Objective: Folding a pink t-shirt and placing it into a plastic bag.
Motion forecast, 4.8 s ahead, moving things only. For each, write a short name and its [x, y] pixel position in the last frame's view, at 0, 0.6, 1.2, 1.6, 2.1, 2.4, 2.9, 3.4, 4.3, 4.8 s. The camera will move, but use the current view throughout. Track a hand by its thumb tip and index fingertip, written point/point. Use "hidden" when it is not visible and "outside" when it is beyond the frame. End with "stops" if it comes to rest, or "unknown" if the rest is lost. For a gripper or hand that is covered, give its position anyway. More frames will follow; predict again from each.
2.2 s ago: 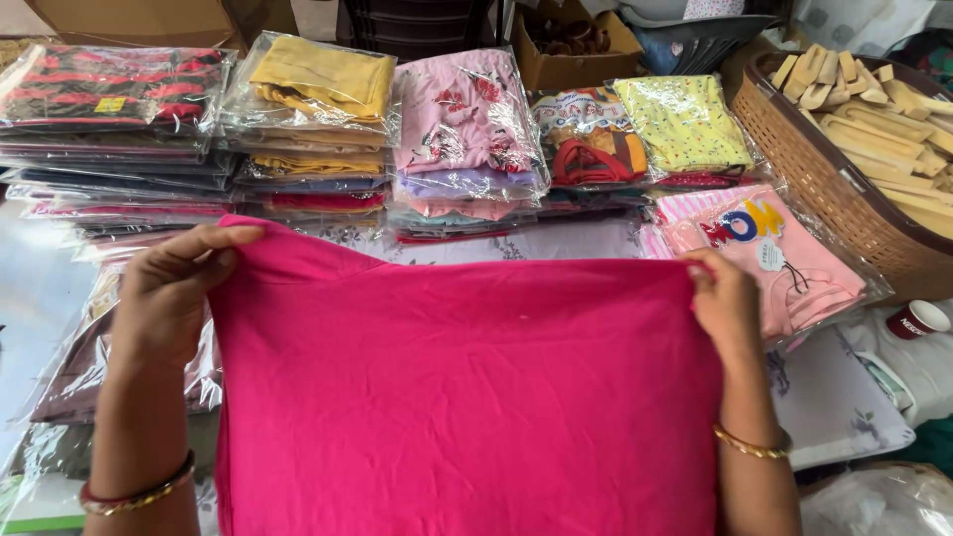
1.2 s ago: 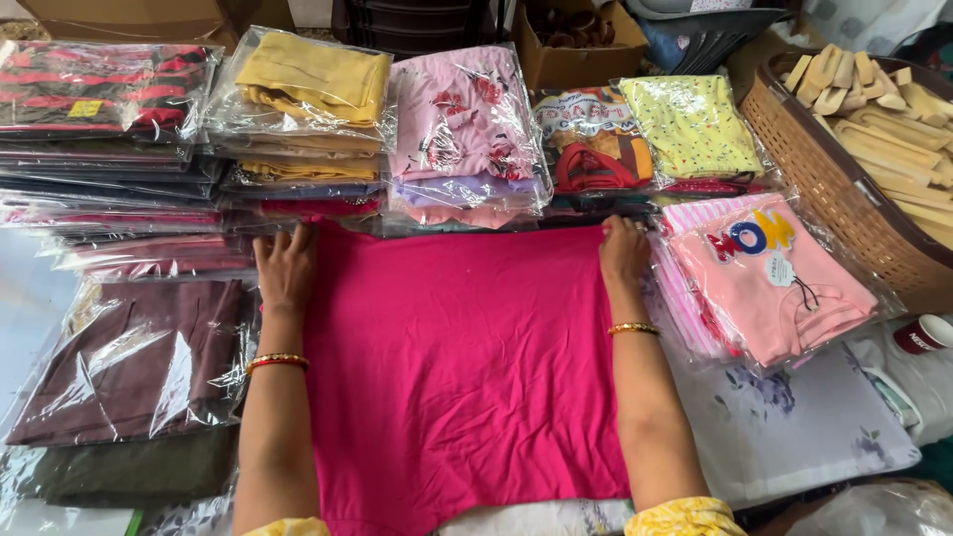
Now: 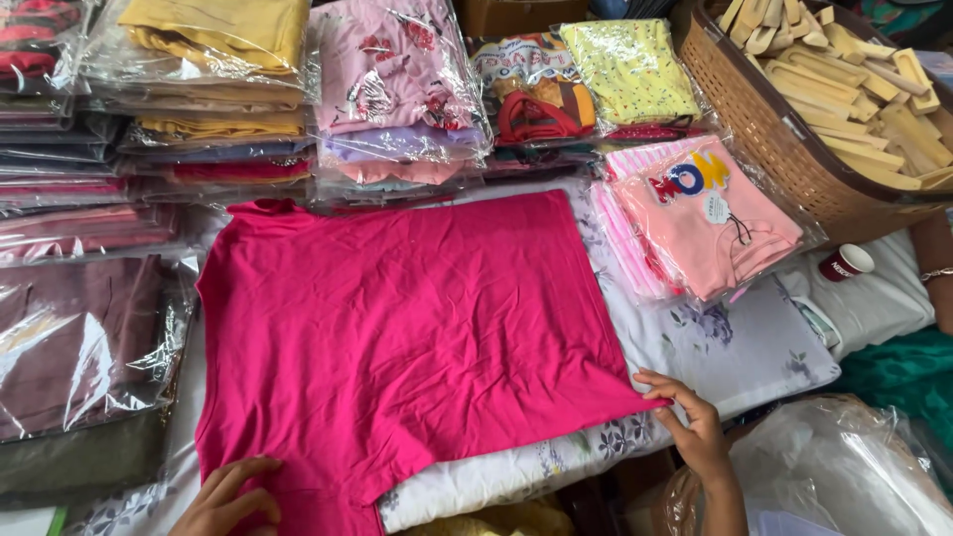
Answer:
bright pink t-shirt: [414, 335] [422, 317] [420, 290] [426, 305] [423, 301] [421, 305] [425, 308] [442, 295] [414, 312] [421, 312]
left hand: [279, 522]/[274, 510] [218, 419]/[224, 410] [248, 401]/[222, 329] [251, 422]/[228, 348] [208, 431]/[254, 380] [285, 435]/[296, 370] [276, 399]/[275, 365] [281, 322]/[295, 290] [249, 438]/[229, 358] [300, 254]/[262, 204]
right hand: [650, 412]/[644, 405] [649, 336]/[647, 330] [619, 337]/[626, 302] [618, 349]/[615, 314] [624, 351]/[603, 329] [574, 369]/[560, 329] [571, 368]/[564, 320] [394, 405]/[366, 363] [637, 350]/[631, 296] [538, 241]/[544, 204]

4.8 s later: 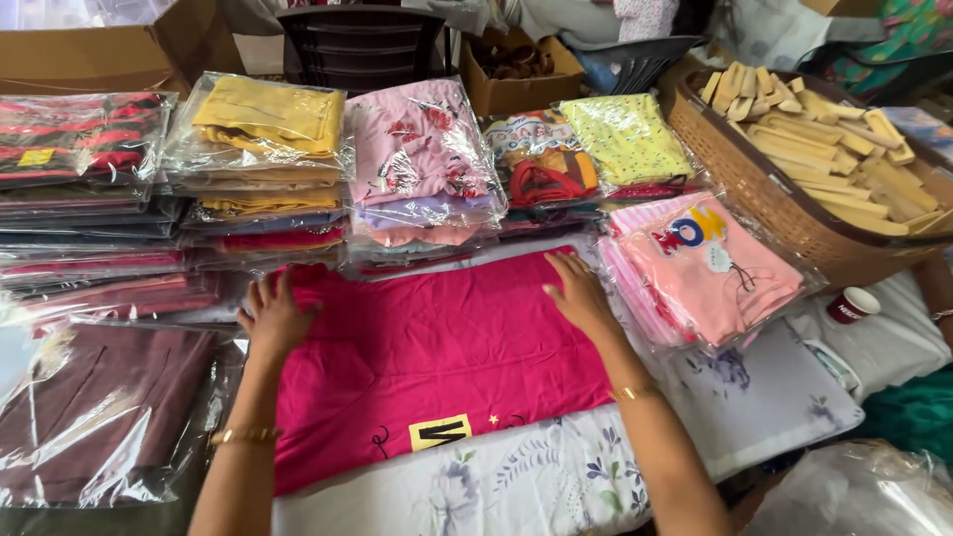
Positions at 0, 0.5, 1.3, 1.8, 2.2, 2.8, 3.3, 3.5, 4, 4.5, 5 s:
bright pink t-shirt: [439, 362] [446, 357] [443, 381] [443, 387] [448, 383] [438, 375] [446, 366] [443, 368] [442, 364] [441, 373] [439, 376]
left hand: [326, 312]/[292, 268] [301, 293]/[276, 268] [260, 319]/[270, 295] [256, 373]/[268, 353] [256, 380]/[269, 368] [279, 342]/[277, 322] [360, 367]/[343, 315] [351, 368]/[327, 322] [331, 354]/[293, 313] [303, 421]/[301, 399] [291, 415]/[293, 404]
right hand: [547, 288]/[550, 254] [564, 262]/[556, 240] [602, 291]/[594, 290] [617, 318]/[605, 315] [616, 306]/[604, 296] [584, 295]/[588, 288] [537, 321]/[537, 288] [544, 317]/[544, 282] [545, 316]/[547, 281] [605, 330]/[592, 319] [608, 295]/[609, 288]

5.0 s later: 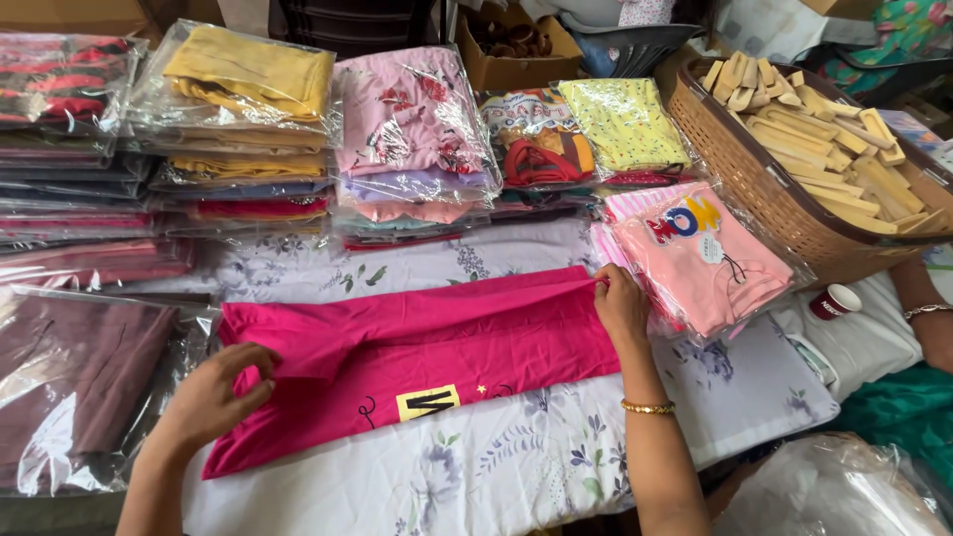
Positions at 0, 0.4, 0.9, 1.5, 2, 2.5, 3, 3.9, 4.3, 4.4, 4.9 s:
left hand: [269, 387]/[270, 376] [279, 390]/[274, 387] [282, 320]/[282, 307] [256, 305]/[254, 302] [265, 322]/[267, 298] [217, 450]/[206, 425] [209, 446]/[216, 436] [244, 445]/[239, 431] [216, 458]/[225, 431] [234, 465]/[228, 419] [253, 442]/[245, 396]
right hand: [597, 282]/[599, 275] [605, 273]/[598, 278] [589, 281]/[600, 261] [576, 265]/[578, 255] [575, 287]/[576, 271] [619, 370]/[625, 353] [618, 363]/[621, 348] [617, 363]/[621, 346] [622, 356]/[623, 342] [622, 355]/[623, 340] [609, 348]/[610, 330]

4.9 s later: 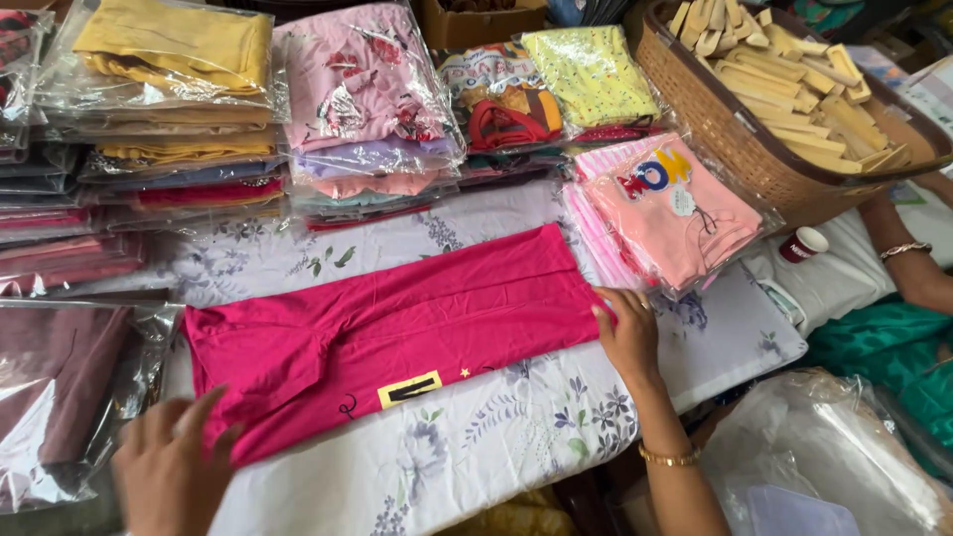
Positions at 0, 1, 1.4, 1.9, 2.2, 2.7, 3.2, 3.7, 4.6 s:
bright pink t-shirt: [399, 333] [408, 341] [405, 342] [405, 345] [404, 344] [390, 341] [381, 351] stops
left hand: [244, 430]/[230, 387] [349, 318]/[345, 296] [306, 333]/[289, 288] [253, 337]/[220, 320] [251, 320]/[224, 304] [438, 283]/[461, 269] [462, 288]/[482, 274] [485, 306]/[486, 276] [493, 320]/[498, 313]
right hand: [593, 307]/[593, 289] [520, 277]/[511, 257] [534, 269]/[537, 239] [555, 271]/[565, 239] [559, 269]/[566, 239] [559, 281]/[554, 255] [522, 306]/[511, 267] [516, 345]/[497, 283] [558, 343]/[547, 327]

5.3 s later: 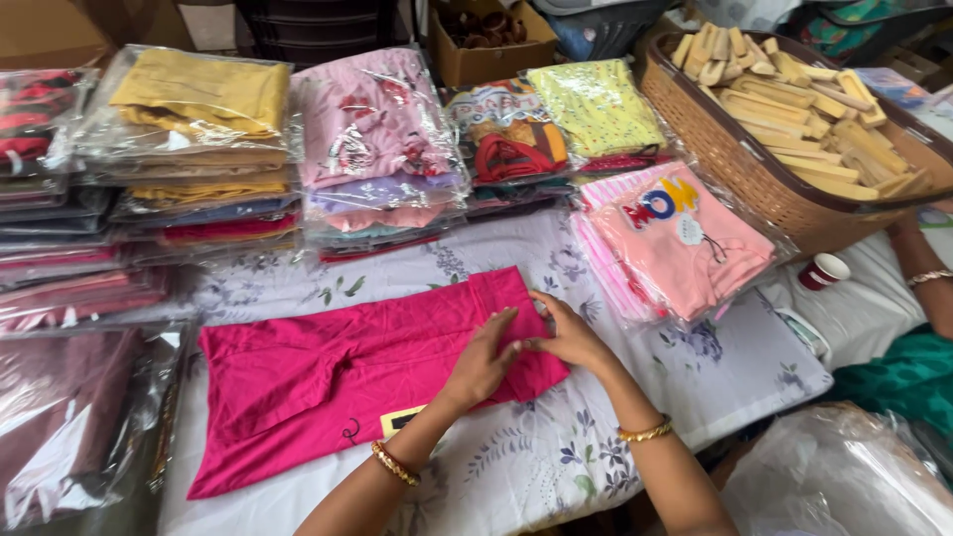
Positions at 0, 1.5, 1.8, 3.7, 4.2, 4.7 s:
bright pink t-shirt: [380, 374] [267, 411] [255, 402] [427, 359] [432, 371] [426, 368]
left hand: [524, 354]/[516, 313] [183, 486]/[150, 444] [198, 481]/[145, 441] [357, 289]/[343, 268] [356, 294]/[339, 271] [354, 293]/[334, 275]
right hand: [526, 343]/[530, 292] [201, 354]/[190, 342] [198, 339]/[189, 332] unknown

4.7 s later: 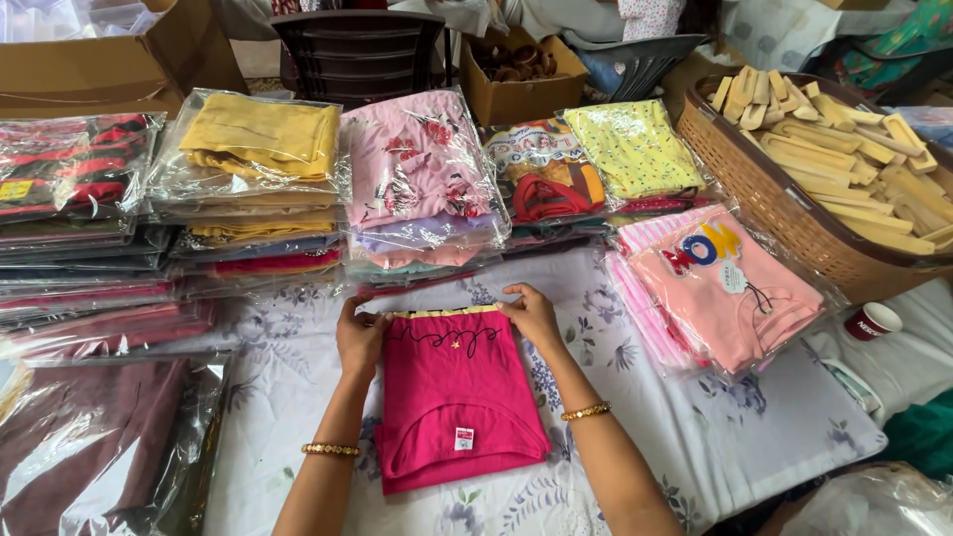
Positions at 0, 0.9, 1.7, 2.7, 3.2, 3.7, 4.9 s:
left hand: [392, 319]/[373, 299] [387, 315]/[365, 288] [393, 346]/[379, 305] [394, 423]/[383, 395] [395, 416]/[388, 388] [395, 457]/[401, 436] [374, 331]/[367, 318]
right hand: [499, 308]/[505, 296] [502, 305]/[510, 289] [503, 341]/[499, 302] [524, 428]/[519, 371] [518, 410]/[510, 374] [533, 430]/[531, 402] [461, 356]/[466, 309]

